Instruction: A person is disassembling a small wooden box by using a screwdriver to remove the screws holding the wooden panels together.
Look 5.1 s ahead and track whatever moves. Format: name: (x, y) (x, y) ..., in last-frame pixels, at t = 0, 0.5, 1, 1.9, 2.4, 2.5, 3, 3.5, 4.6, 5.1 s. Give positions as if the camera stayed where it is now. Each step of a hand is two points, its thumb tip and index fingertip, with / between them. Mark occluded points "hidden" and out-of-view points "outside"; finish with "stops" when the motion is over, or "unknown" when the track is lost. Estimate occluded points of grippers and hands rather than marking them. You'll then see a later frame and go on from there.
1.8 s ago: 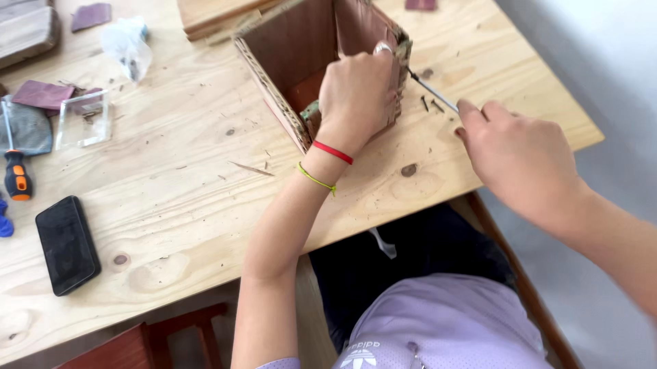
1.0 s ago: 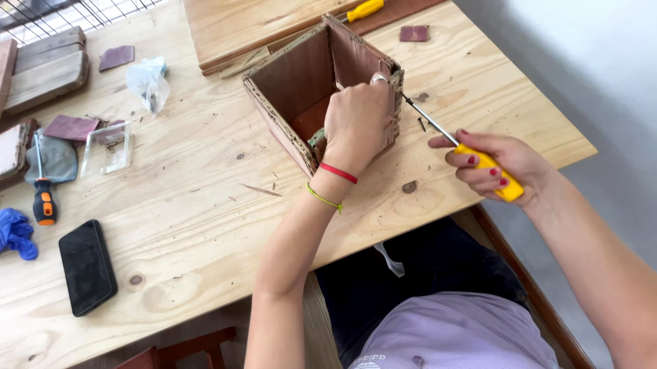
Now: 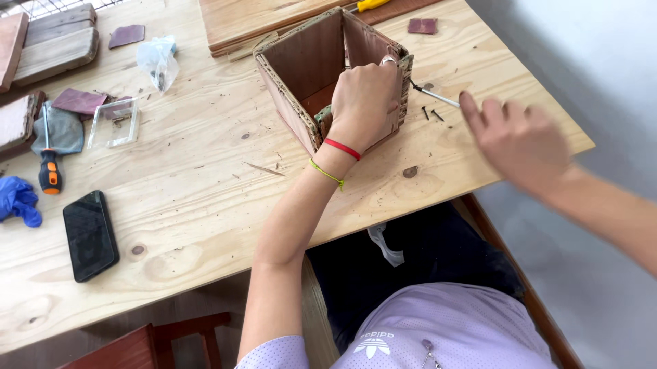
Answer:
yellow-handled screwdriver: (460, 106) (431, 105) (417, 96) (419, 95) (419, 103) (424, 99) (430, 101) (411, 101) (426, 99) (407, 105)
left hand: (391, 104)/(380, 77) (392, 104)/(381, 73) (388, 105)/(382, 76) (386, 112)/(371, 84) (367, 110)/(360, 95) (367, 109)/(361, 95) (373, 111)/(364, 93) (372, 117)/(364, 100) (367, 122)/(361, 104) (366, 122)/(360, 106)
right hand: (494, 110)/(471, 99) (414, 78)/(405, 92) (414, 86)/(421, 91) (415, 91)/(423, 92) (406, 84)/(412, 99) (407, 86)/(411, 104) (405, 90)/(408, 107) (416, 92)/(426, 95) (414, 95)/(425, 94) (411, 95)/(424, 98)

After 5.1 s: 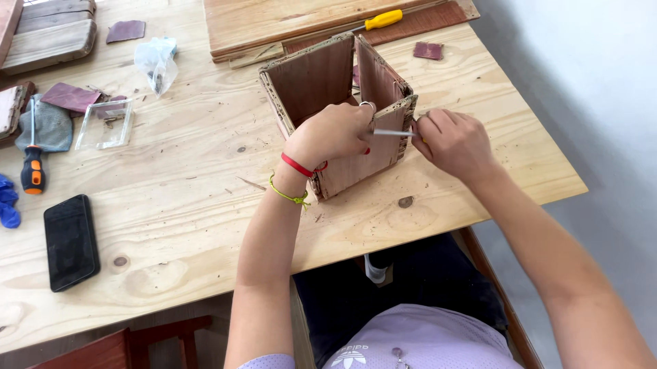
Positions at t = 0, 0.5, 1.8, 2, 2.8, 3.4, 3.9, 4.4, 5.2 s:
yellow-handled screwdriver: (411, 134) (428, 135) (429, 133) (438, 130) (466, 132) (469, 161) (465, 156) (448, 125) (476, 143)
reddish wooden panel: (380, 79) (380, 77) (374, 82) (378, 82) (376, 75) (387, 71) (390, 74) (394, 71) (390, 92)
left hand: (368, 148)/(363, 131) (367, 149)/(363, 131) (356, 133)/(363, 127) (362, 129)/(369, 123) (387, 134)/(371, 120) (404, 128)/(381, 123) (403, 129)/(382, 123) (406, 128)/(385, 119) (364, 93)/(388, 94)
right hand: (415, 124)/(428, 129) (414, 125)/(420, 137) (416, 118)/(419, 133) (422, 120)/(425, 136) (453, 150)/(460, 123) (476, 171)/(467, 155) (471, 166)/(464, 149) (468, 151)/(462, 135) (481, 165)/(515, 153)

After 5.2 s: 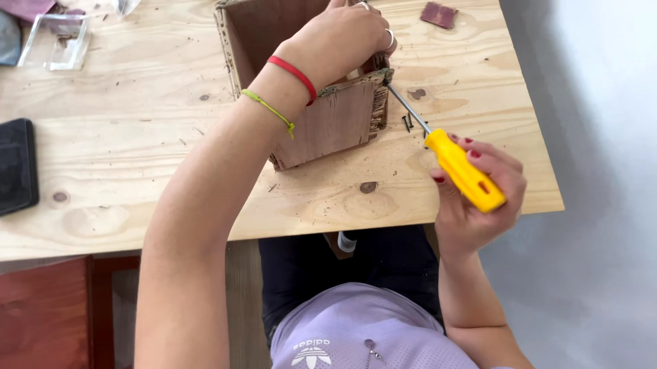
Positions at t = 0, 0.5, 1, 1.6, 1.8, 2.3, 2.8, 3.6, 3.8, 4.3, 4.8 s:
yellow-handled screwdriver: (438, 141) (416, 152) (437, 132) (421, 146) (428, 137) (435, 136) (439, 122) (442, 124) (432, 125) (452, 122) (405, 128)
small wooden box: (306, 77) (305, 72) (312, 74) (317, 76) (315, 74) (317, 75) (319, 71) (322, 75) (320, 78) stops
reddish wooden panel: (376, 57) (368, 48) (386, 58) hidden hidden hidden (357, 14) (358, 20) hidden hidden hidden
small dark screw: (386, 83) (377, 85) (376, 84) (375, 87) (370, 90) (382, 84) (370, 89) (370, 94) (369, 92) (372, 92) (353, 97)
left hand: (346, 53)/(373, 59) (349, 52)/(374, 57) (346, 54)/(371, 59) (354, 58)/(372, 66) (354, 58)/(372, 66) (350, 54)/(369, 65) (366, 57)/(386, 62) (362, 60)/(380, 68) (357, 59)/(374, 64) (350, 68)/(371, 60) (356, 62)/(371, 68)
right hand: (438, 168)/(478, 162) (424, 212)/(465, 181) (454, 157)/(450, 176) (442, 202)/(440, 219) (436, 221)/(473, 171) (456, 178)/(474, 186) (485, 164)/(513, 128) (495, 152)/(517, 131) (480, 153)/(471, 153) (586, 146)/(566, 146) (441, 182)/(482, 152)

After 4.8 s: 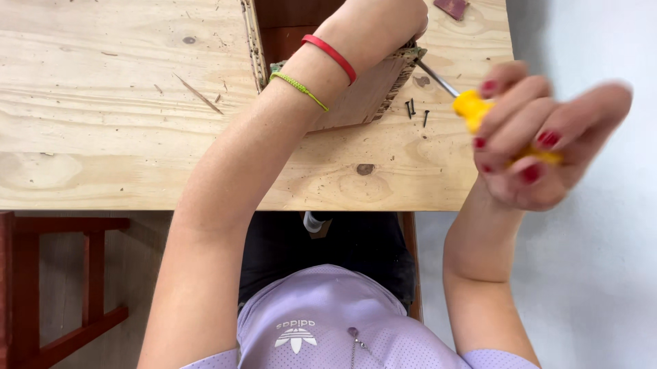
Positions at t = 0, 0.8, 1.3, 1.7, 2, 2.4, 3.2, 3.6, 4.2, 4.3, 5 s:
yellow-handled screwdriver: (468, 105) (474, 108) (479, 109) (512, 125) (468, 86) (462, 78) (455, 106) (453, 97) (443, 96) (439, 101) (441, 104)
small wooden box: (328, 44) (327, 41) (327, 47) (328, 43) (327, 37) (330, 35) (327, 32) stops
reddish wooden panel: hidden hidden hidden (413, 40) (410, 34) (418, 20) (402, 16) (402, 13) (396, 10) (396, 9) (402, 17)
left hand: (371, 32)/(387, 42) (365, 36)/(388, 39) (371, 33)/(392, 44) (366, 17)/(391, 28) (383, 12)/(397, 20) (385, 18)/(397, 14) (372, 13)/(389, 13) (381, 18)/(391, 15) (384, 7)/(389, 13) (382, 8)/(388, 15) (390, 13)/(395, 20)
right hand: (503, 168)/(549, 141) (602, 154)/(585, 145) (491, 133)/(545, 147) (603, 86)/(593, 82) (433, 57)/(433, 53) (421, 51)/(439, 33) (430, 55)/(407, 37) (430, 40)/(410, 32) (423, 50)/(405, 38) (426, 49)/(407, 38) (417, 45)/(414, 49)

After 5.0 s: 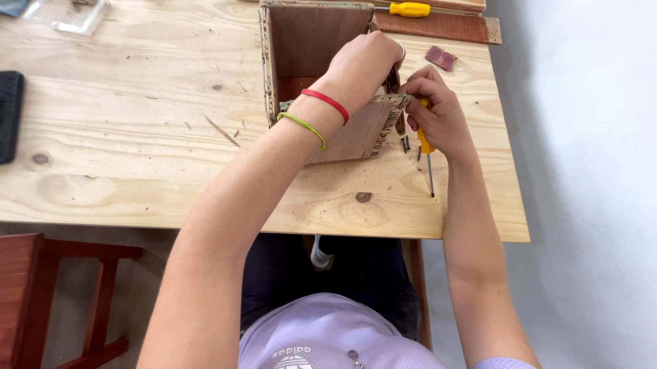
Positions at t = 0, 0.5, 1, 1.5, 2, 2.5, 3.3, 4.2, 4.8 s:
yellow-handled screwdriver: (426, 145) (415, 141) (410, 144) (419, 147) (426, 154) (412, 166) (412, 151) (413, 127) (419, 182)
small wooden box: (331, 84) (329, 83) (329, 87) (331, 93) (328, 103) (319, 99) (321, 92) (318, 99) (325, 95)
reddish wooden panel: (391, 74) (389, 75) (385, 81) (387, 86) (382, 88) (377, 90) (379, 82) (375, 83) (383, 85)
left hand: (381, 71)/(385, 76) (368, 81)/(378, 80) (372, 79)/(379, 76) (374, 82)/(380, 83) unknown
right hand: (402, 96)/(400, 100) (400, 88)/(396, 82) (380, 102)/(389, 103) (412, 106)/(399, 100) (400, 102)/(403, 108) (397, 126)/(391, 109) (383, 106)/(389, 106) (384, 119)/(389, 122) (408, 121)/(391, 112)

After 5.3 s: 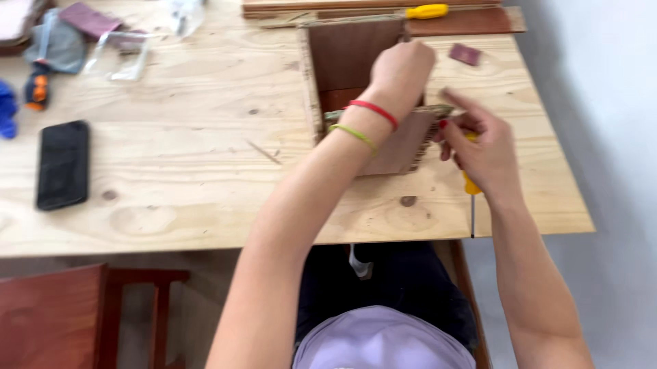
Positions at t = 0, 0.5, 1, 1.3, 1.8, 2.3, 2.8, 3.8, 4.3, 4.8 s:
yellow-handled screwdriver: (472, 186) (513, 182) (575, 142) (613, 118) (556, 126) (575, 116) (512, 203) (495, 200) (460, 188) (471, 181)
small wooden box: (368, 97) (368, 97) (368, 97) (368, 97) (368, 97) (363, 96) (369, 85) (379, 92) (376, 88) (380, 85)
reddish wooden panel: (417, 77) (423, 78) (489, 50) (541, 19) (477, 85) stops
small dark screw: hidden (458, 145) (437, 158) stops
left hand: (415, 66)/(422, 68) (410, 63)/(420, 64) (464, 43)/(470, 43) (519, 60)/outside (414, 93)/(387, 59) (347, 137)/(332, 123) (419, 112)/(389, 101) (453, 106)/(414, 101) (456, 101)/(410, 96) (459, 102)/(415, 98)
right hand: (449, 124)/(448, 88) (466, 131)/(460, 136) (482, 75)/(488, 66) (570, 40)/(569, 50) (498, 88)/(526, 102) (592, 98)/(610, 59) (530, 223)/(538, 204) (499, 226)/(496, 209) (474, 202)/(455, 189) (485, 192)/(466, 178)

